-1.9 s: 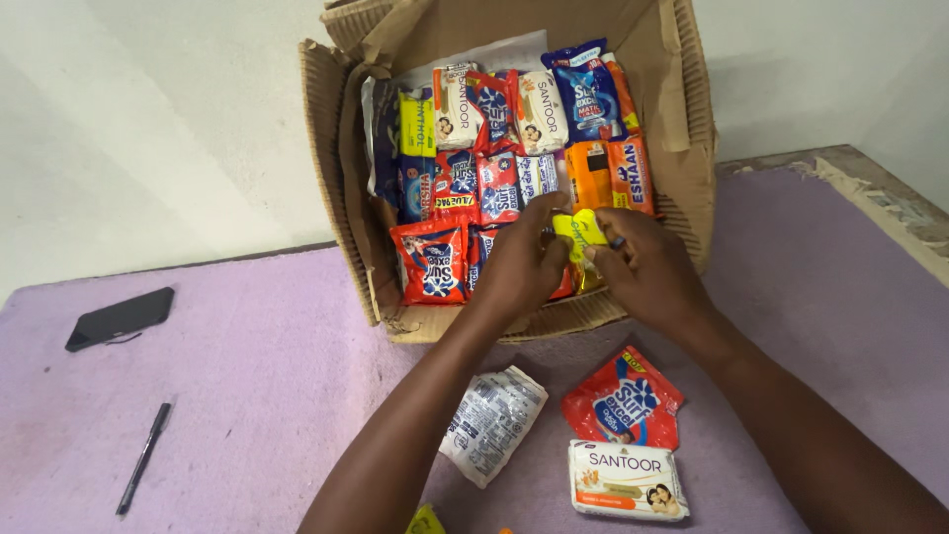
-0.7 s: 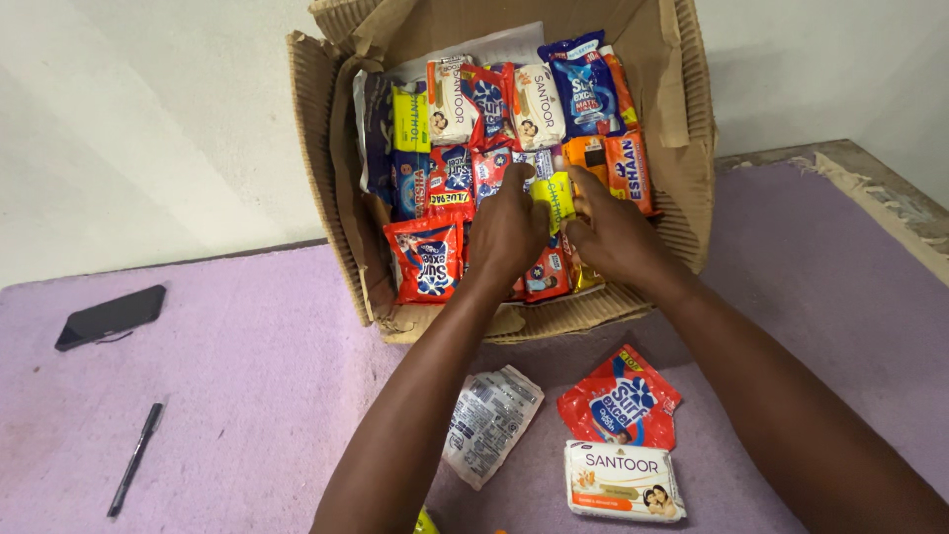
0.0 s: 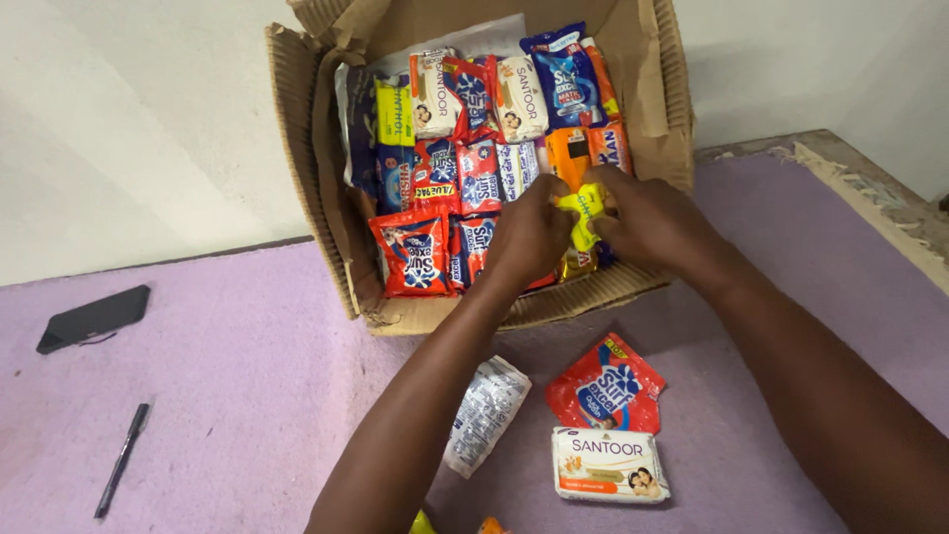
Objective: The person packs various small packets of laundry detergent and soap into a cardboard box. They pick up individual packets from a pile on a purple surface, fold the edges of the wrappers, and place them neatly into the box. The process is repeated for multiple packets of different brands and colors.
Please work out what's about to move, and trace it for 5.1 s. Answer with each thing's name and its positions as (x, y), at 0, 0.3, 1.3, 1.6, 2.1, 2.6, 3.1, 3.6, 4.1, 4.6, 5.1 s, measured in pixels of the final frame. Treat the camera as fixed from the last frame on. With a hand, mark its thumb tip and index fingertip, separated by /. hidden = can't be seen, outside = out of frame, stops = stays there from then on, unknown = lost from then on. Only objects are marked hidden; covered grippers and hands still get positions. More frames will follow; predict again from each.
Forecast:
yellow Cinthol soap packet: (583, 214) (605, 240) (602, 232) (601, 239) (603, 241) (599, 238) (599, 248) stops
left hand: (574, 217)/(563, 194) (597, 238)/(590, 210) (591, 228)/(590, 209) (593, 232)/(589, 210) (595, 233)/(594, 212) (601, 251)/(595, 215) (589, 288)/(585, 253) (555, 312)/(547, 290) (532, 341)/(528, 322) (502, 383)/(505, 360) (519, 425)/(494, 360)
right hand: (594, 228)/(591, 175) (622, 242)/(613, 223) (614, 243)/(611, 210) (617, 246)/(616, 229) (618, 245)/(613, 227) (614, 256)/(611, 233) (605, 290)/(602, 267) (561, 318)/(551, 292) (541, 352)/(533, 321) (520, 382)/(515, 363) (516, 401)/(512, 364)

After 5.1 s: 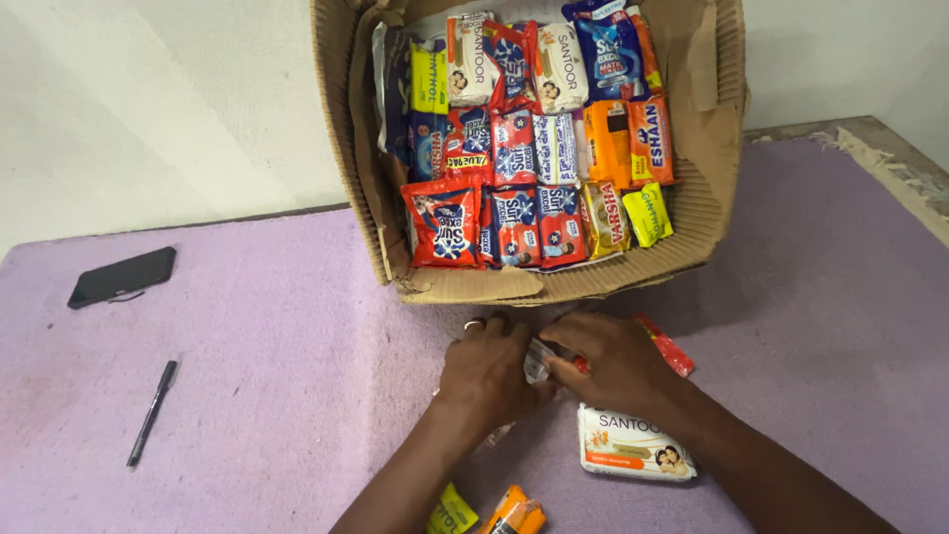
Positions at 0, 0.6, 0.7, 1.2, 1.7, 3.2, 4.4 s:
red Surf Excel sachet with white back: (519, 380) (507, 371) (559, 350) (575, 332) (578, 341) (596, 337) (585, 243)
left hand: (551, 390)/(528, 327) (539, 380)/(531, 355) (544, 381)/(543, 351) (553, 342)/(550, 340) (551, 317)/(556, 317) (587, 356)/(583, 312) (563, 285)/(534, 207)
right hand: (549, 367)/(546, 331) (552, 365)/(548, 329) (553, 368)/(549, 329) (580, 343)/(573, 325) (596, 314)/(589, 291) (616, 295)/(610, 291) (613, 197)/(604, 189)

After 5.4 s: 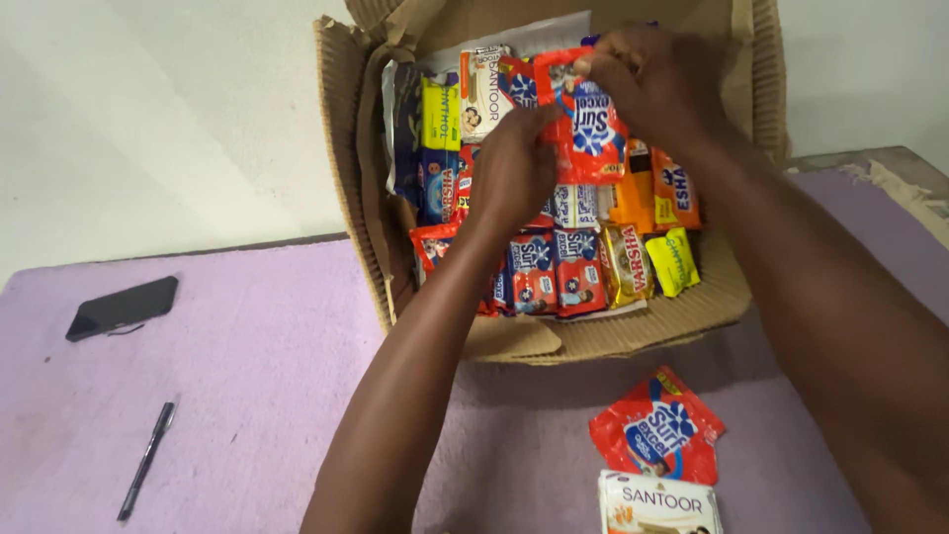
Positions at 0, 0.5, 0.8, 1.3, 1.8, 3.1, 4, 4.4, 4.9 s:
red Surf Excel sachet with white back: (584, 117) (558, 67) (555, 74) (547, 73) (543, 77) (554, 100) (553, 119) (566, 140) (569, 212)
left hand: (543, 146)/(554, 113) (527, 89)/(533, 43) (522, 102)/(536, 61) (529, 96)/(526, 69) (530, 98)/(533, 61) (535, 109)/(535, 72) (539, 127)/(541, 94) (550, 153)/(551, 114) (561, 230)/(567, 173)
right hand: (584, 64)/(599, 67) (570, 40)/(574, 19) (568, 39)/(565, 32) (566, 55)/(578, 37) (548, 66)/(545, 51) (557, 98)/(569, 59) (568, 111)/(558, 79) (587, 114)/(567, 95) (590, 184)/(570, 165)

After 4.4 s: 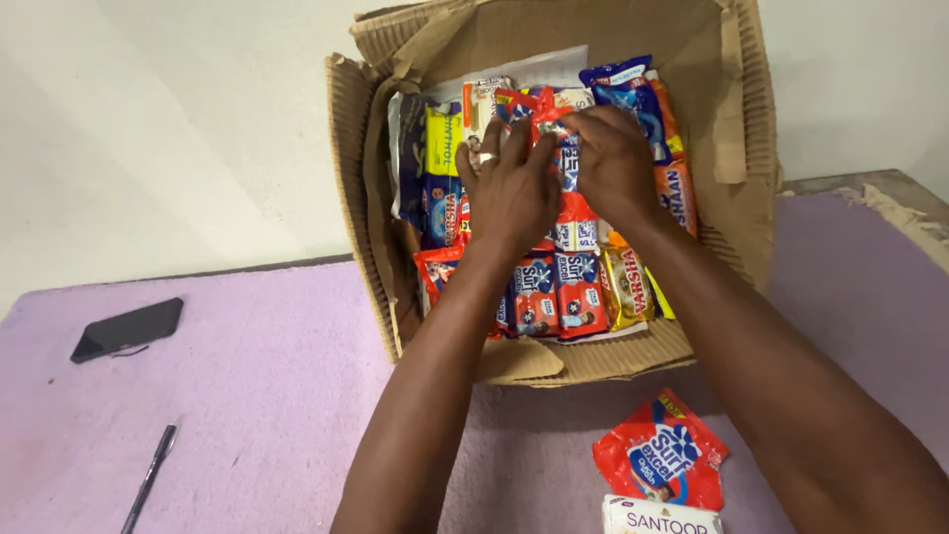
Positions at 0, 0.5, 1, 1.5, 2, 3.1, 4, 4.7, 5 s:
red Surf Excel sachet with white back: (566, 160) (570, 229) (551, 287) (551, 289) (543, 286) (527, 284) (531, 283) stops
left hand: (551, 173)/(552, 135) (562, 247)/(568, 192) (528, 307)/(543, 262) (516, 321)/(529, 269) (511, 327)/(519, 280) (483, 313)/(481, 319) (475, 298)/(475, 293) (497, 321)/(490, 300) (542, 332)/(532, 311)
right hand: (587, 136)/(567, 118) (590, 202)/(571, 184) (564, 260)/(551, 247) (582, 276)/(563, 244) (574, 280)/(555, 247) (531, 328)/(527, 255) (552, 328)/(540, 254) (545, 328)/(543, 262) (543, 333)/(540, 266)

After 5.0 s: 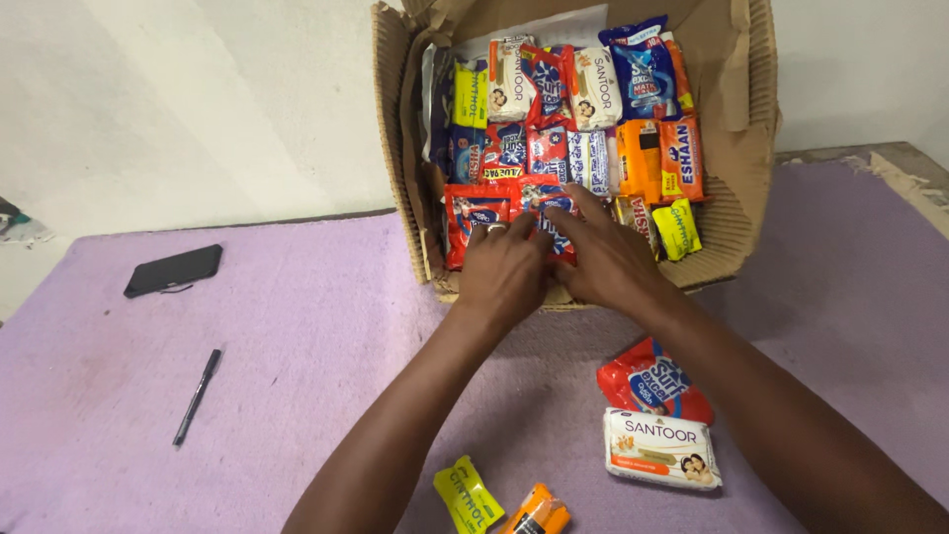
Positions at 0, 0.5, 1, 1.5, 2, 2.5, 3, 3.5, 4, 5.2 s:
red Surf Excel Quick Wash sachet: (652, 381) (652, 381) (652, 381) (652, 381) (652, 381) (652, 381) (652, 381) (634, 371) (631, 351) (643, 355)
white Santoor soap bar: (661, 449) (661, 449) (661, 449) (661, 449) (661, 449) (661, 449) (661, 449) (644, 441) (619, 415) (614, 406)
small orange soap packet: (537, 513) (537, 513) (537, 513) (537, 513) (537, 513) (537, 513) (541, 516) (562, 416) (564, 359) (585, 367)
left hand: (551, 269)/(542, 249) (548, 271)/(545, 257) (550, 270)/(548, 259) (550, 269)/(548, 259) (543, 266)/(556, 249) (556, 386)/(572, 348) (530, 524)/(560, 477) (543, 457)/(560, 399) (548, 384)/(566, 348) (580, 356)/(587, 339)
right hand: (552, 270)/(551, 210) (561, 270)/(558, 212) (558, 263)/(558, 212) (560, 262)/(561, 211) (559, 307)/(573, 293) (575, 417)/(570, 375) (651, 505)/(612, 389) (624, 493)/(605, 393) (609, 463)/(584, 376) (569, 410)/(582, 317)

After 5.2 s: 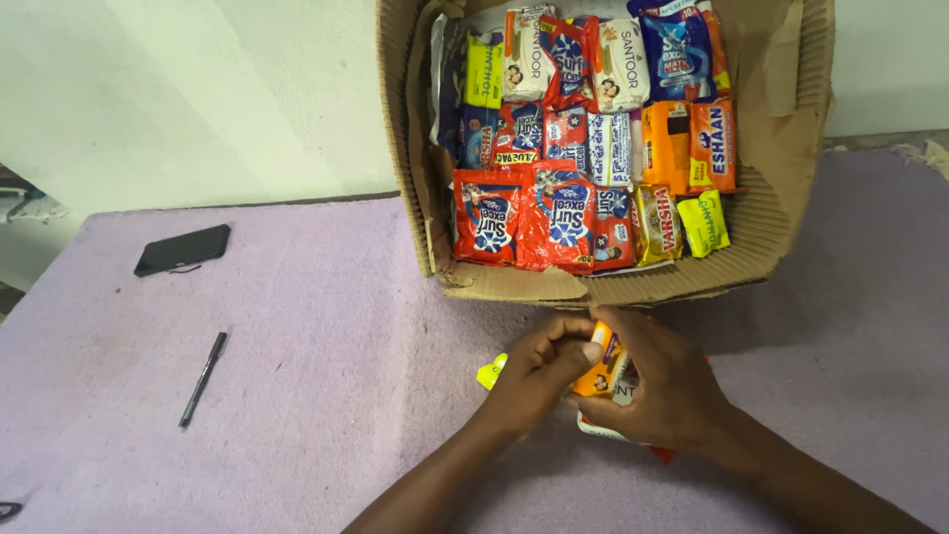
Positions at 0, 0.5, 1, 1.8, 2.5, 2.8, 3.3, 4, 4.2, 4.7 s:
left hand: (593, 349)/(601, 332) (585, 361)/(599, 325) (583, 361)/(580, 339) (610, 386)/(590, 355) (603, 382)/(589, 352) (603, 381)/(594, 344) (583, 378)/(603, 353) (587, 386)/(590, 372) (590, 380)/(585, 360) (592, 372)/(583, 355)
right hand: (578, 406)/(598, 308) (581, 430)/(606, 314) (588, 431)/(610, 349) (607, 403)/(605, 337) (606, 382)/(600, 334) (601, 377)/(601, 330) (608, 371)/(598, 331) (603, 375)/(594, 336) (602, 375)/(593, 341) (595, 379)/(599, 344)

